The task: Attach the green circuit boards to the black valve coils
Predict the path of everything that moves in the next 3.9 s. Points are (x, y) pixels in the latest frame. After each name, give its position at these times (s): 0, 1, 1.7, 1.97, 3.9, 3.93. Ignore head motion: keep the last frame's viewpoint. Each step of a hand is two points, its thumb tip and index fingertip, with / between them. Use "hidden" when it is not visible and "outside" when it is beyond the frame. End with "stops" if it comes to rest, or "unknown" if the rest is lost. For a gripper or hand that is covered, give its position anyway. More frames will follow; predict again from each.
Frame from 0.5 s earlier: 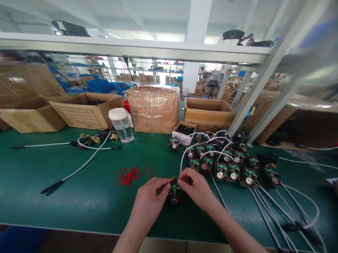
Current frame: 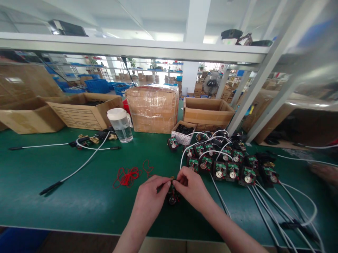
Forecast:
left hand: (168, 182)/(173, 183) (165, 188)/(170, 180) (167, 202)/(166, 180) (169, 204)/(167, 181) unknown
right hand: (177, 182)/(179, 183) (181, 186)/(178, 183) (182, 204)/(176, 183) (182, 203)/(176, 183) (191, 139)/(187, 135) (189, 135)/(187, 132)

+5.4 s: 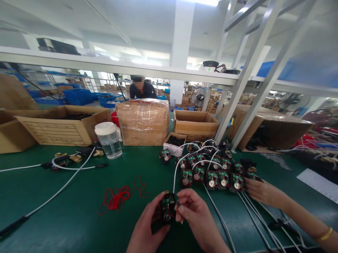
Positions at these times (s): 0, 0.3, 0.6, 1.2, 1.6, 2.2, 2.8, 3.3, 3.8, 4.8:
right hand: (178, 208)/(178, 198) (179, 211)/(179, 202) (184, 210)/(182, 204) (185, 204)/(184, 204) (179, 212)/(180, 212) (173, 210)/(175, 212) (173, 208)/(174, 209) (176, 210)/(174, 215) (174, 207)/(174, 215) (174, 207)/(172, 207)

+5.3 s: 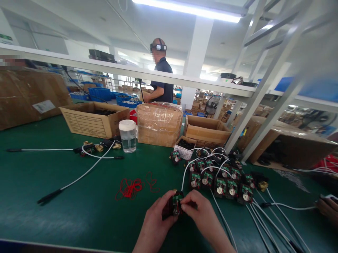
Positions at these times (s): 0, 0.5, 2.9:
black valve coil with green circuit board and white cable: (177, 203) (178, 204) (174, 195)
left hand: (172, 220)/(175, 193) (172, 219)/(176, 194) (169, 199)/(166, 180)
right hand: (184, 206)/(182, 208) (182, 205)/(182, 209) (192, 164)/(188, 164)

